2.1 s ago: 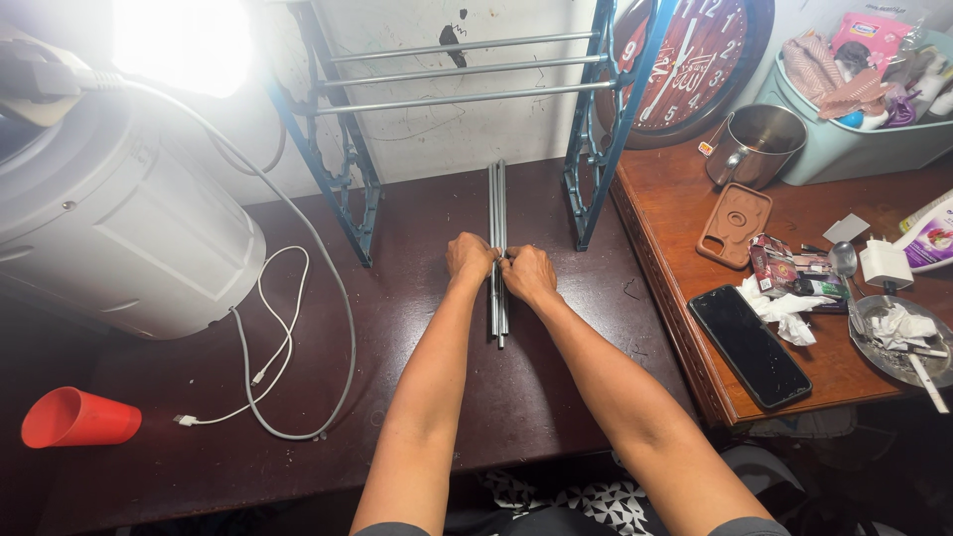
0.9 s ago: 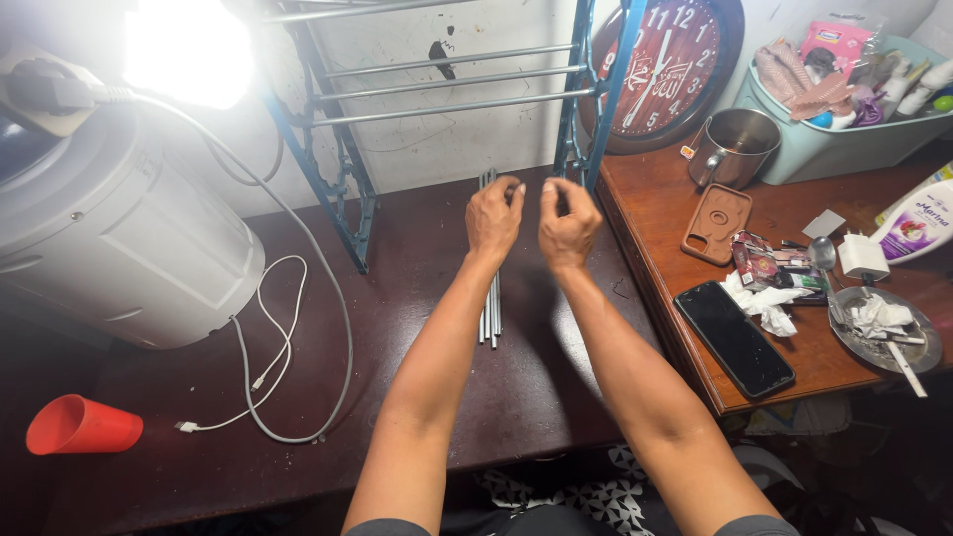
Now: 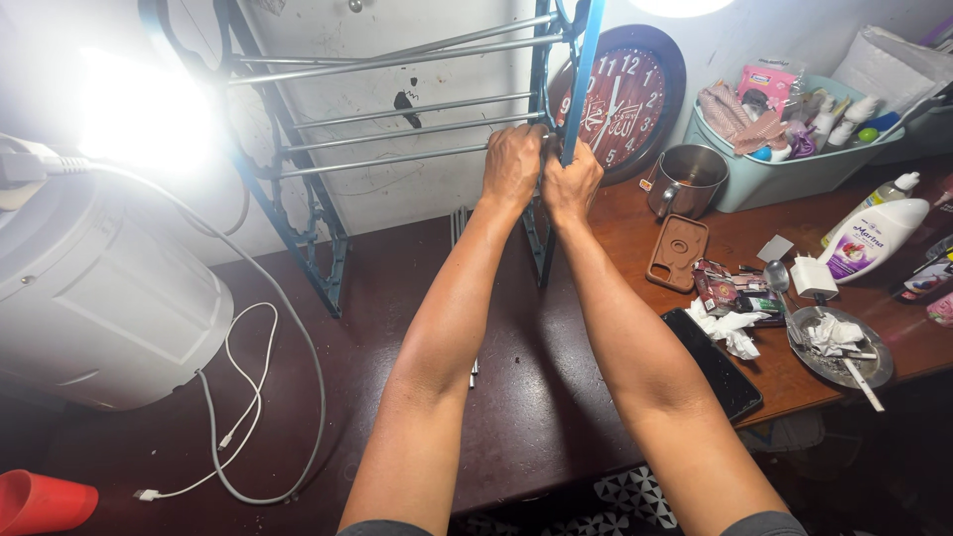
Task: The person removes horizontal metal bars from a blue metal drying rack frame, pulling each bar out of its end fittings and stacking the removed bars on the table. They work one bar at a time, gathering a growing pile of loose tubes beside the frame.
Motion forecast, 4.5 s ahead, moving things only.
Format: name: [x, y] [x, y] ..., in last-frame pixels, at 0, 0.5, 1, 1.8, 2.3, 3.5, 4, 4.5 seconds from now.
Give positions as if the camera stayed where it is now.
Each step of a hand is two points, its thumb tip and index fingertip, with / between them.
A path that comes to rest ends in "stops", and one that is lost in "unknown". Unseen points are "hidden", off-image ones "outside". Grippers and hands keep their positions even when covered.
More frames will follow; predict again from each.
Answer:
silver metal tube: [412, 156] [409, 157] [408, 157] [408, 170] [415, 166] [434, 160] stops
left hand: [540, 142]/[543, 134] [532, 144]/[537, 139] [535, 146]/[534, 140] [521, 169]/[530, 159] [518, 172]/[512, 148] [272, 163]/[282, 152] stops
right hand: [554, 135]/[558, 134] [554, 137]/[552, 146] [555, 137]/[551, 148] [542, 152]/[561, 138] [520, 201]/[522, 199] [394, 161]/[388, 158] [381, 152]/[383, 176] [380, 159]/[379, 163]

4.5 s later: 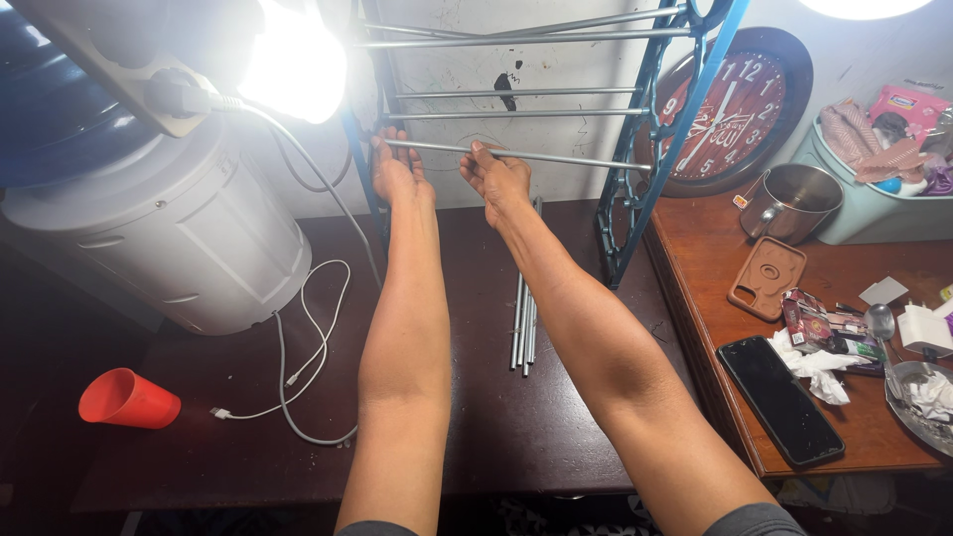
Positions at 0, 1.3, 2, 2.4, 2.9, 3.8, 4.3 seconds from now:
silver metal tube: [517, 153] [527, 169] [524, 200] [533, 218] [498, 274] [512, 282] [512, 283]
left hand: [371, 133]/[381, 125] [390, 156]/[389, 151] [418, 237]/[416, 242] [475, 247]/[472, 273] [501, 284]/[500, 290] [515, 296]/[506, 292] [512, 293]/[509, 297]
right hand: [473, 140]/[471, 143] [487, 162]/[485, 172] [481, 212]/[479, 221] [486, 243]/[493, 257] [490, 271]/[496, 279] [528, 277]/[535, 273] [525, 279]/[531, 272]

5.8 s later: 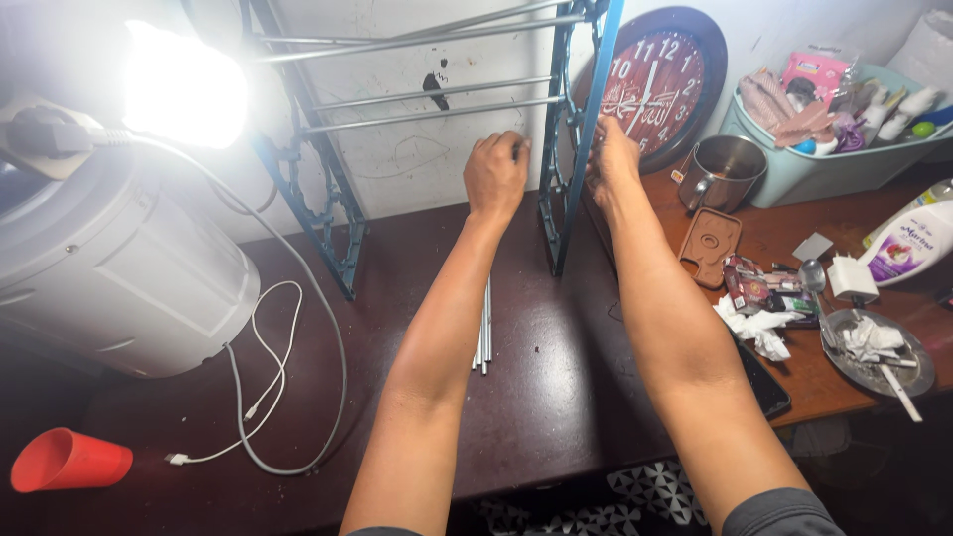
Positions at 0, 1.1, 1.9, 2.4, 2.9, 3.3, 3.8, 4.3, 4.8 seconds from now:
silver metal tube: [433, 115] [429, 119] [425, 121] [429, 125] [433, 135] [435, 131] stops
left hand: [527, 142]/[522, 145] [560, 110]/[549, 102] [562, 113]/[544, 106] [562, 120]/[546, 116] [551, 142]/[547, 137] [541, 140]/[542, 124] [426, 117]/[419, 119] [301, 121]/[321, 115] [304, 124]/[319, 115]
right hand: [599, 110]/[591, 125] [572, 93]/[566, 103] [571, 97]/[562, 98] [572, 98]/[564, 98] [581, 93]/[571, 105] [575, 128]/[566, 128] [556, 128]/[558, 122] [562, 128]/[562, 121] [563, 120]/[565, 125]

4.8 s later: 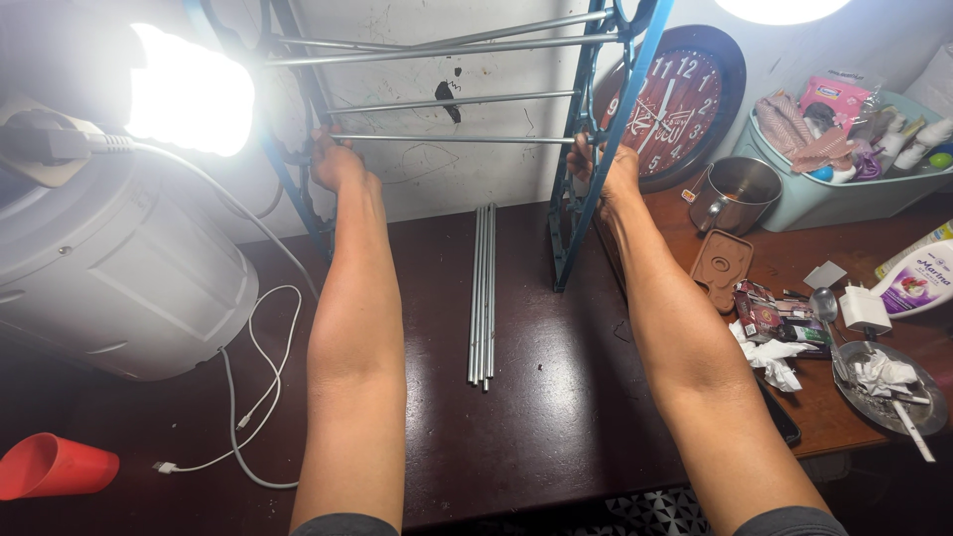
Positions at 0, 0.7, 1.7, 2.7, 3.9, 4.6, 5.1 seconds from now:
silver metal tube: [453, 138] [451, 138] [476, 218] [459, 289] [466, 303] hidden hidden
left hand: [310, 126]/[326, 118] [312, 125]/[330, 118] [483, 220]/[478, 223] [466, 271]/[462, 275] [463, 286]/[457, 294] [463, 277]/[457, 269] [482, 289]/[461, 267]
right hand: [576, 134]/[578, 139] [574, 135]/[577, 138] [569, 152]/[564, 161] [539, 241]/[532, 240] [473, 303]/[484, 279] [472, 309]/[482, 274] [510, 412]/[478, 318]

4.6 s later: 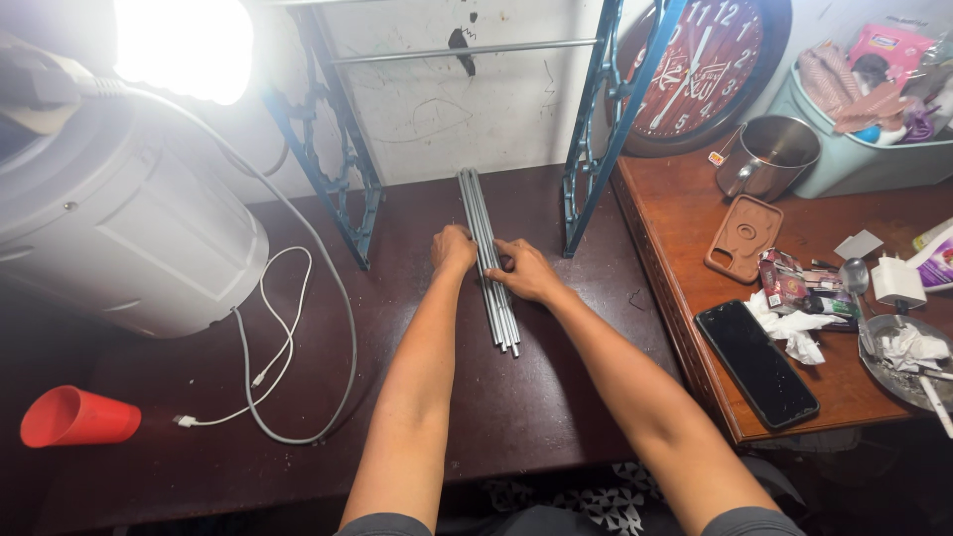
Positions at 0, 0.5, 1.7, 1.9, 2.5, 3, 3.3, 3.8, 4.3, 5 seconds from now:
silver metal tube: [466, 51] [466, 51] [466, 51] [466, 51] [466, 51] [461, 54] [465, 56] [455, 62] [449, 69] [453, 72]
left hand: [476, 242]/[469, 234] [494, 254]/[474, 231] [482, 225]/[475, 232] [483, 202]/[473, 201] [529, 121]/[520, 111] [579, 54]/[587, 29] [588, 53]/[591, 36] [583, 49]/[581, 43] [578, 65]/[569, 59] [498, 92]/[509, 58]
right hand: [484, 274]/[495, 239] [521, 377]/[491, 284] [485, 276]/[500, 241] [494, 239]/[509, 208] [563, 116]/[615, 93] [591, 58]/[614, 43] [598, 53]/[588, 35] [591, 50]/[591, 44] [594, 55]/[602, 50] [560, 112]/[606, 93]

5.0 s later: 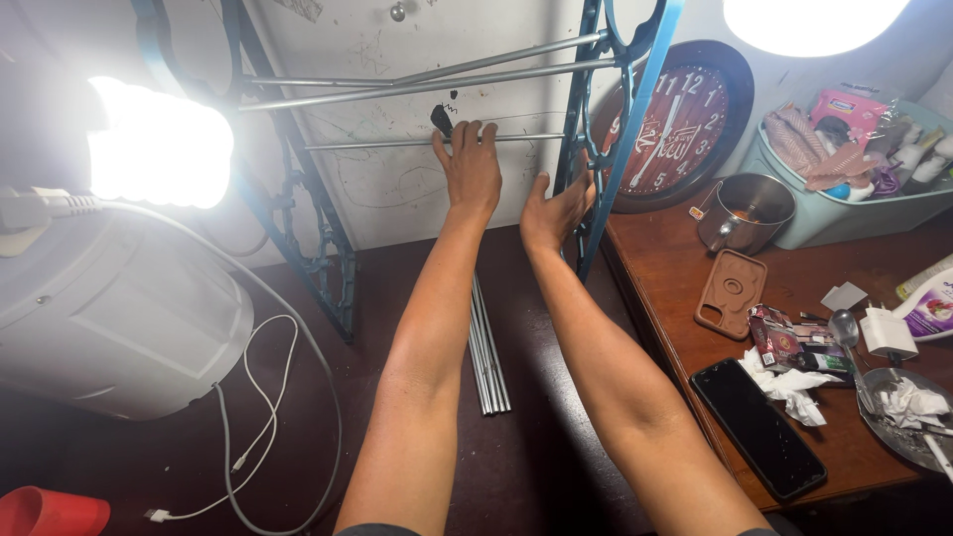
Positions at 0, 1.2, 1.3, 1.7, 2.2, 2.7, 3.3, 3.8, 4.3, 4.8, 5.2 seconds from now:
silver metal tube: [436, 141] [451, 134] [452, 135] [454, 138] [455, 145] [456, 145] [469, 156] [463, 194] [475, 208] [482, 227] [509, 285]
left hand: [481, 158]/[490, 127] [304, 139]/[317, 129] [304, 140]/[318, 129] [307, 140]/[324, 131] [307, 139]/[321, 130] [307, 142]/[322, 132] [334, 157]/[345, 157] [359, 217]/[350, 228] [381, 253]/[394, 272] [432, 267]/[431, 289] [465, 297]/[456, 300]
right hand: [542, 176]/[585, 157] [476, 125]/[471, 124] [477, 124]/[471, 128] [480, 129]/[476, 138] [468, 131]/[472, 139] [476, 136]/[481, 133] [479, 141]/[488, 138] [479, 167]/[478, 167] [464, 190]/[471, 187] [475, 201]/[480, 206] [484, 256]/[504, 254]

